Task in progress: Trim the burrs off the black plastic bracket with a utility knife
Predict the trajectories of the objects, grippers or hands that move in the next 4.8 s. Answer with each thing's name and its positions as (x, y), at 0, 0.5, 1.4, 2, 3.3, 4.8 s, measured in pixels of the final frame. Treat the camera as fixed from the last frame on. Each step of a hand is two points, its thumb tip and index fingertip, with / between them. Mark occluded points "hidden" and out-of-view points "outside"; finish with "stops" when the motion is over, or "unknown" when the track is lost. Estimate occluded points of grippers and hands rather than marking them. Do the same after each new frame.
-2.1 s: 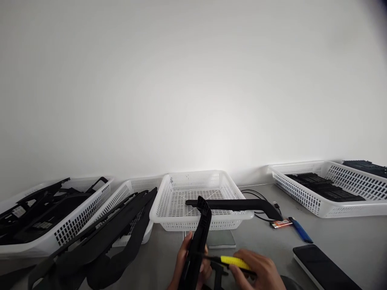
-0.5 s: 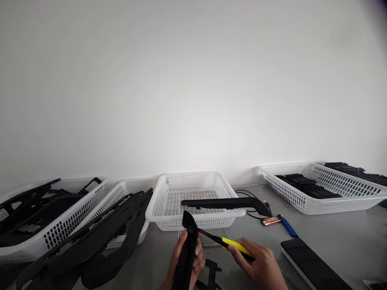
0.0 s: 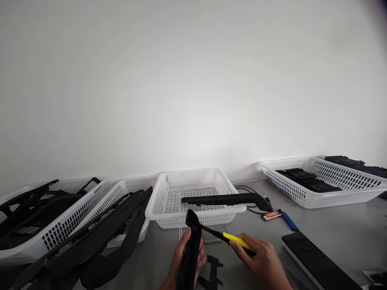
long black plastic bracket: (190, 258) (188, 257) (194, 261) (198, 264) (199, 260) (204, 249)
yellow and black utility knife: (229, 238) (228, 238) (230, 239) (227, 241) (235, 226) (233, 223)
left hand: (191, 227)/(200, 230) (189, 228)/(199, 237) (194, 232)/(204, 230) (198, 235)/(208, 231) (199, 240)/(205, 223) (198, 231)/(211, 242)
right hand: (230, 242)/(235, 250) (230, 243)/(236, 252) (231, 243)/(235, 250) (231, 245)/(233, 251) (237, 233)/(237, 232) (236, 231)/(235, 225)

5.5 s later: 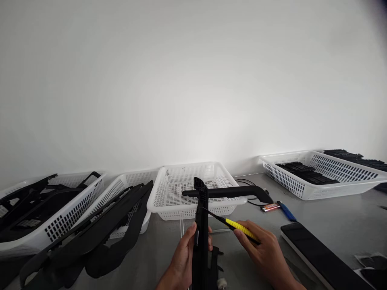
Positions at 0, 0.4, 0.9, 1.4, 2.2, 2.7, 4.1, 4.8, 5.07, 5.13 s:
long black plastic bracket: (201, 242) (202, 246) (201, 237) (199, 237) (203, 230) (200, 229) (184, 209) (190, 206) (192, 209) (195, 210)
yellow and black utility knife: (231, 224) (231, 230) (229, 223) (226, 233) (230, 221) (228, 234) (224, 233) (226, 236) stops
left hand: (195, 220)/(208, 230) (196, 220)/(208, 229) (196, 221)/(210, 230) (192, 215)/(206, 226) (200, 221)/(215, 227) (190, 217)/(206, 233) (205, 228)/(203, 213) (200, 223)/(203, 216) (204, 226)/(208, 220) (201, 225)/(207, 221)
right hand: (234, 230)/(231, 228) (232, 234)/(231, 232) (232, 230)/(231, 227) (230, 237)/(227, 236) (233, 227)/(231, 224) (231, 235)/(233, 242) (223, 238)/(226, 247) (225, 237)/(224, 246) (224, 241)/(223, 249) (224, 242)/(222, 251)

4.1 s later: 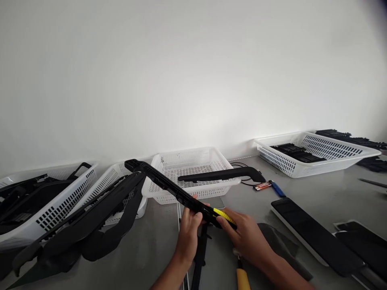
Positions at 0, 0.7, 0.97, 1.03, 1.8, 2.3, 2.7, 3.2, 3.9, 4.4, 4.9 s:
long black plastic bracket: (178, 193) (184, 191) (187, 193) (189, 193) (193, 194) (197, 192) (194, 190) (188, 188) (188, 183) stops
yellow and black utility knife: (218, 213) (219, 214) (220, 216) (219, 216) (222, 214) (226, 207) (219, 214) (222, 212) (218, 220) (219, 224) (226, 221)
left hand: (199, 209)/(198, 196) (194, 205)/(197, 199) (198, 208)/(203, 202) (196, 207)/(202, 203) (209, 213)/(209, 231) (211, 216)/(204, 233) (206, 210)/(204, 227) (194, 205)/(200, 220) (188, 201)/(194, 226) (188, 201)/(193, 225) (189, 201)/(195, 223)
right hand: (217, 217)/(220, 225) (218, 216)/(218, 223) (218, 220)/(217, 227) (218, 220)/(216, 228) (220, 219)/(215, 220) (223, 213)/(223, 218) (220, 217)/(219, 220) (221, 216)/(224, 224) (219, 224)/(220, 229) (221, 219)/(223, 228) (228, 211)/(242, 226)

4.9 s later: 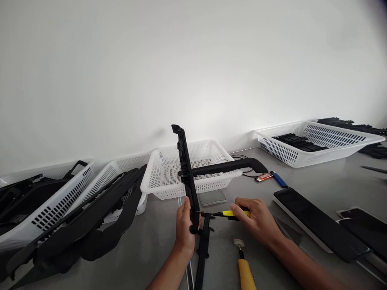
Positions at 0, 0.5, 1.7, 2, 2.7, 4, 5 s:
long black plastic bracket: (188, 176) (189, 176) (204, 183) (204, 187) (204, 193) (198, 199) (200, 207)
yellow and black utility knife: (228, 213) (230, 213) (230, 201) (228, 204) (229, 205) (229, 207) (230, 200)
left hand: (189, 196)/(196, 217) (190, 196)/(195, 217) (206, 202)/(203, 225) (207, 206)/(207, 219) (205, 204)/(207, 218) (201, 205)/(203, 203) (198, 203)/(200, 196)
right hand: (229, 203)/(244, 218) (230, 204)/(244, 217) (234, 193)/(240, 206) (231, 197)/(237, 210) (232, 198)/(238, 211) (232, 198)/(244, 212) (234, 193)/(242, 208)

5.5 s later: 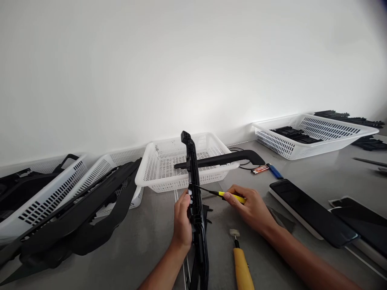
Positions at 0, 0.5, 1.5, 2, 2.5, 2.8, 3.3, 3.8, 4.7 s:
long black plastic bracket: (197, 205) (195, 209) hidden hidden hidden (199, 218) (202, 221) (205, 222) (204, 224)
left hand: (189, 192)/(200, 196) (184, 191)/(192, 197) unknown
right hand: (222, 192)/(228, 203) (219, 197)/(222, 207) (222, 201)/(228, 207) (225, 198)/(237, 206) (223, 200)/(231, 208) (224, 197)/(232, 207) (221, 204)/(221, 207) (221, 201)/(227, 210) (223, 196)/(224, 198)

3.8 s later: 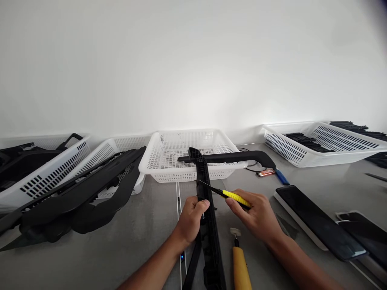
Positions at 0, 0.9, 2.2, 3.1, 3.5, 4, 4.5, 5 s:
long black plastic bracket: (207, 217) (206, 219) (201, 222) (196, 225) (201, 229) (204, 234) (205, 236) (196, 234)
yellow and black utility knife: (227, 194) (228, 191) (227, 196) (233, 191) (234, 193) (236, 191) (236, 191) (228, 195)
left hand: (210, 200)/(199, 212) (208, 201)/(213, 201) (194, 184)/(216, 191) (198, 190)/(204, 193) (202, 197)/(207, 193) (201, 213)/(217, 198) (205, 203)/(209, 208) (200, 196)/(209, 186)
right hand: (226, 199)/(230, 208) (228, 194)/(228, 197) (230, 200)/(215, 185) (235, 196)/(223, 182) (235, 196)/(225, 185) (237, 194)/(228, 183) (237, 194)/(227, 186) (229, 195)/(220, 194)

